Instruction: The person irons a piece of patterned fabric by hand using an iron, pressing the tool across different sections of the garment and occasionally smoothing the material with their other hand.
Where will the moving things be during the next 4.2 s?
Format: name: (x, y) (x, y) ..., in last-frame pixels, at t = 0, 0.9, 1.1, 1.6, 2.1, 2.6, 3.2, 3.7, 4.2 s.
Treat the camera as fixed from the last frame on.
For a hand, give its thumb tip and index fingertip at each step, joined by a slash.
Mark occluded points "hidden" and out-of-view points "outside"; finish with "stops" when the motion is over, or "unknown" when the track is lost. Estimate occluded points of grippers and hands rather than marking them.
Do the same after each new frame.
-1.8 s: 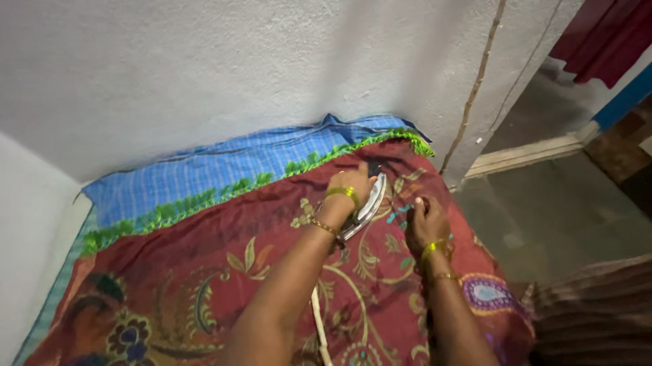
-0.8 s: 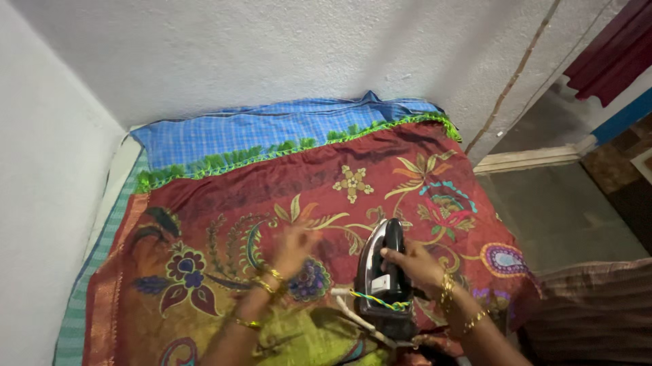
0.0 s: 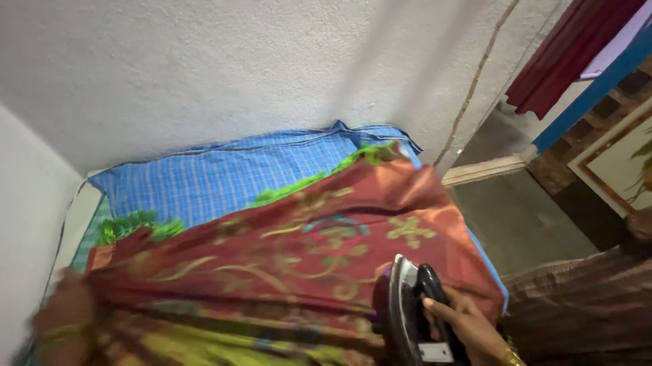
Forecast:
black and silver clothes iron: (423, 315) (434, 284) (443, 238) (419, 186) (418, 171) (418, 171) (418, 171) (418, 171) (408, 168)
maroon floral patterned sari: (280, 280) (297, 262) (288, 258) (270, 279) (270, 287) (260, 291) (259, 260) (243, 247) (235, 282)
left hand: (80, 280)/(71, 284) (265, 172)/(260, 167) (253, 192)/(235, 181) (158, 270)/(125, 269) (149, 296)/(124, 292) (46, 326)/(17, 329) (162, 220)/(157, 227) (149, 181)/(137, 184) (143, 298)/(93, 299)
right hand: (425, 302)/(429, 310) (443, 277)/(441, 278) (444, 223)/(448, 233) (411, 165)/(419, 168) (382, 357)/(381, 345) (319, 335)/(315, 334) (355, 159)/(357, 163) (346, 125)/(351, 129) (404, 153)/(418, 152)

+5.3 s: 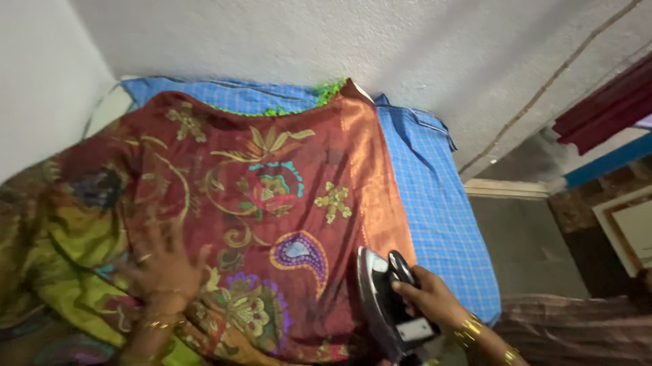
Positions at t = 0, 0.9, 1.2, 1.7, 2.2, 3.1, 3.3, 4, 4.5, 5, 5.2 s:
black and silver clothes iron: (393, 300) (366, 261) (366, 261) (366, 261) (366, 261) (366, 261) (366, 261) (374, 288) (379, 241) (381, 174) (391, 218)
maroon floral patterned sari: (229, 229) (229, 229) (231, 212) (247, 213) (251, 220) (245, 207) (240, 207) (240, 207) (247, 190) (233, 211) (233, 211)
left hand: (213, 249)/(185, 214) (280, 259)/(275, 225) (380, 208)/(381, 198) (424, 251)/(425, 246) (369, 244)/(369, 218) (306, 299)/(295, 263) (305, 299)/(292, 262) (393, 216)/(407, 207) (396, 174)/(401, 173) (280, 169)/(261, 140) (213, 155)/(168, 133)
right hand: (393, 286)/(399, 287) (396, 233)/(393, 233) (399, 253)/(404, 242) (419, 302)/(420, 305) (430, 318)/(439, 324) (390, 180)/(395, 182) (416, 159)/(420, 166) (377, 288)/(382, 262) (379, 228)/(388, 223) (383, 157)/(388, 158) (392, 200)/(397, 197)

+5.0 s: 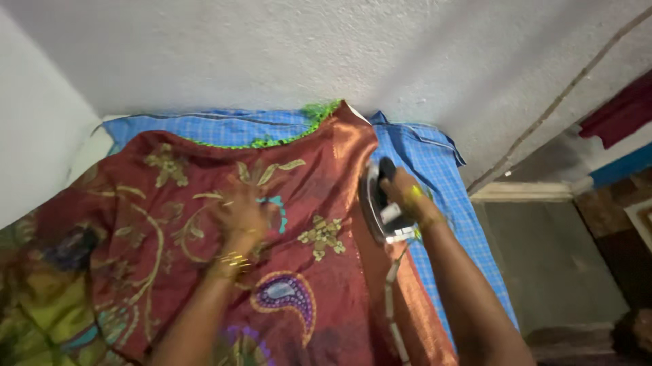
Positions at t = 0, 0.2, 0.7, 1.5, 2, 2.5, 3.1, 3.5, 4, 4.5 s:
black and silver clothes iron: (385, 200) (398, 249) (397, 290) (358, 184) (332, 277) (270, 267) (362, 316) (381, 259) (344, 155) (310, 161)
maroon floral patterned sari: (234, 249) (234, 249) (231, 238) (210, 263) (212, 276) (220, 273) (226, 242) stops
left hand: (275, 205)/(254, 176) (206, 196)/(158, 178) (144, 156)/(128, 155) (166, 263)/(121, 242) (139, 274)/(129, 279) (105, 322)/(96, 303) (237, 257)/(220, 225) (254, 203)/(247, 179) (192, 165)/(174, 143) (188, 158)/(170, 136)
right hand: (385, 183)/(392, 182) (397, 230)/(404, 225) (405, 289)/(416, 272) (352, 165)/(356, 162) (329, 265)/(333, 242) (258, 257)/(261, 237) (359, 308)/(361, 275) (373, 242)/(386, 228) (332, 134)/(346, 128) (294, 149)/(305, 136)

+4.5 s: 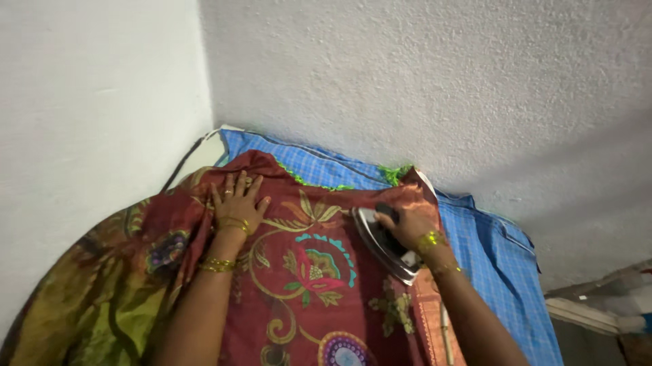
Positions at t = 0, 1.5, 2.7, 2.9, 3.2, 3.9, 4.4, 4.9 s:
black and silver clothes iron: (387, 242) (286, 288) outside outside (430, 305) (436, 313) outside (445, 343)
left hand: (268, 199)/(259, 174) (242, 230)/(241, 212) (255, 237)/(252, 213) (319, 261)/(314, 229) (324, 282)/(322, 252) (323, 270)/(323, 239) stops
right hand: (375, 225)/(387, 214) (262, 260)/(275, 226) outside (463, 344)/(473, 350) (426, 275)/(439, 278) (434, 280)/(446, 285) (455, 357)/(476, 361) (442, 317)/(456, 311)

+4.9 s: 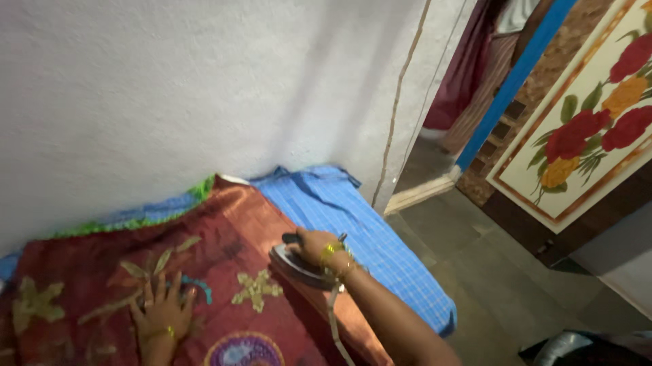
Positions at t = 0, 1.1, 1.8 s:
black and silver clothes iron: (305, 263) (340, 296) (270, 217)
right hand: (290, 249)/(300, 237) (334, 287)/(348, 276) (248, 190)/(268, 194)

